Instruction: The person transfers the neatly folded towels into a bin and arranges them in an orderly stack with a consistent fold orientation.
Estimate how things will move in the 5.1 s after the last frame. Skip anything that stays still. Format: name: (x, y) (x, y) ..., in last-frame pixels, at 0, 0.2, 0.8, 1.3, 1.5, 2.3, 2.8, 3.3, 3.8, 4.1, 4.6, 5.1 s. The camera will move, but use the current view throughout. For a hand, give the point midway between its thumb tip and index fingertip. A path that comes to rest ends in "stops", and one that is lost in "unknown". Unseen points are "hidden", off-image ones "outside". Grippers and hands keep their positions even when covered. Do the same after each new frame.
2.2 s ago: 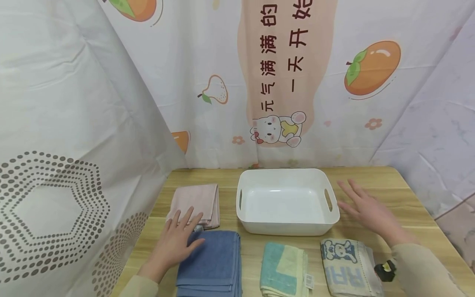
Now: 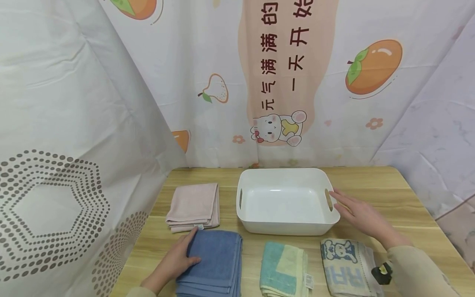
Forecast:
folded blue towel: (211, 263) (211, 263) (211, 262) (211, 262) (211, 262) (209, 261) (207, 259) (213, 256) (225, 244) (233, 234) (243, 223) (251, 213)
left hand: (195, 247) (195, 246) (192, 246) (192, 250) (193, 251) (193, 240) (190, 238) (199, 239) (210, 226) (215, 217) (222, 208) (230, 201)
right hand: (333, 201) (333, 201) (333, 201) (333, 201) (333, 201) (333, 201) (333, 200) (333, 200) (333, 201) (332, 201) (324, 199) (309, 198)

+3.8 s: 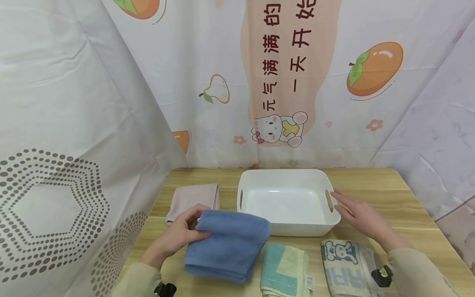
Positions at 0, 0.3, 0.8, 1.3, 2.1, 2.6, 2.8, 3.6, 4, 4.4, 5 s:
folded blue towel: (226, 245) (235, 235) (245, 224) (253, 214) (264, 212) (268, 211) (268, 211) (269, 208) (271, 208) (272, 208) (275, 204)
left hand: (211, 227) (216, 218) (223, 209) (232, 202) (241, 199) (244, 199) (244, 198) (246, 193) stops
right hand: (334, 202) (333, 203) (324, 200) (310, 199) (298, 200) (299, 197) (299, 196) (297, 200) (299, 199) (301, 197) (303, 195)

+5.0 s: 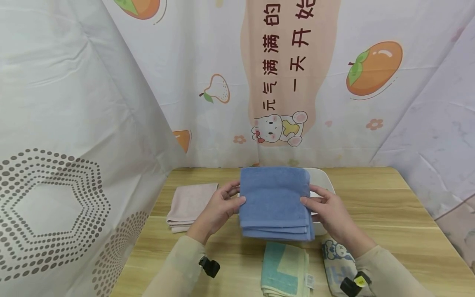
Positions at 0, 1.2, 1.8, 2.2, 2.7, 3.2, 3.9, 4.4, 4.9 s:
folded blue towel: (275, 203) (281, 194) (283, 190) (283, 189) (284, 193) (283, 196) (280, 202) (280, 210) (279, 212)
white plastic bin: (318, 183) (318, 183) (318, 183) (318, 183) (318, 183) (318, 183) (289, 207) (285, 211) (284, 211)
left hand: (243, 191) (252, 181) (255, 176) (258, 175) (261, 180) (261, 186) (260, 198) (258, 206) (260, 209)
right hand: (303, 194) (304, 185) (305, 181) (305, 179) (304, 186) (300, 191) (298, 199) (298, 206) (296, 209)

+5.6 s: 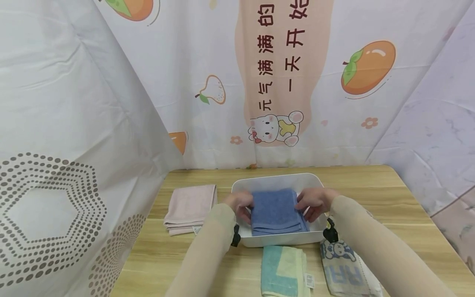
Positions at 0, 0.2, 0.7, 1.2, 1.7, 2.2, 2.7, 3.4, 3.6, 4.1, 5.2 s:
left hand: (253, 206) (253, 206) (251, 199) (248, 193) (235, 190) (213, 188) (192, 190) (172, 193) (168, 194) (160, 199) (163, 210)
right hand: (296, 209) (297, 209) (300, 209) (303, 203) (309, 195) (320, 191) (328, 191) (329, 196) (328, 198) stops

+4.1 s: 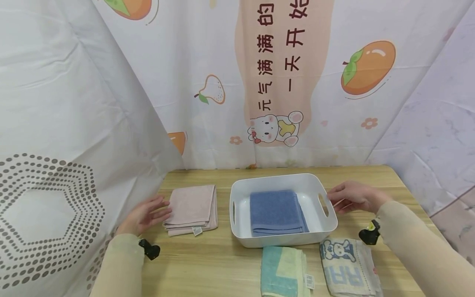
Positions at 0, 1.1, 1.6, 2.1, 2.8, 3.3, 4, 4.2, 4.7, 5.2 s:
folded pink towel: (191, 210) (194, 208) (194, 209) (193, 209) (198, 210) (199, 208) (199, 203) (199, 200) (203, 188) (210, 179)
left hand: (159, 199) (162, 210) (167, 220) (167, 222) (174, 229) (177, 216) (177, 203) (177, 197) (179, 180) (186, 169)

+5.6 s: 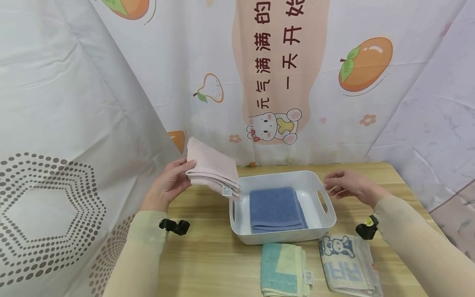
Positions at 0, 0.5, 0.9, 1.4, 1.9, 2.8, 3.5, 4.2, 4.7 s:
folded pink towel: (213, 168) (229, 166) (240, 169) (250, 172) (259, 172) (260, 174) (268, 179) (271, 182) (271, 186)
left hand: (194, 161) (211, 159) (222, 162) (234, 163) (242, 163) (246, 164) (247, 176) (246, 174) (248, 181)
right hand: (324, 183) (307, 179) (295, 180) (284, 182) (278, 188) (274, 183) (288, 175) (291, 178) (290, 181)

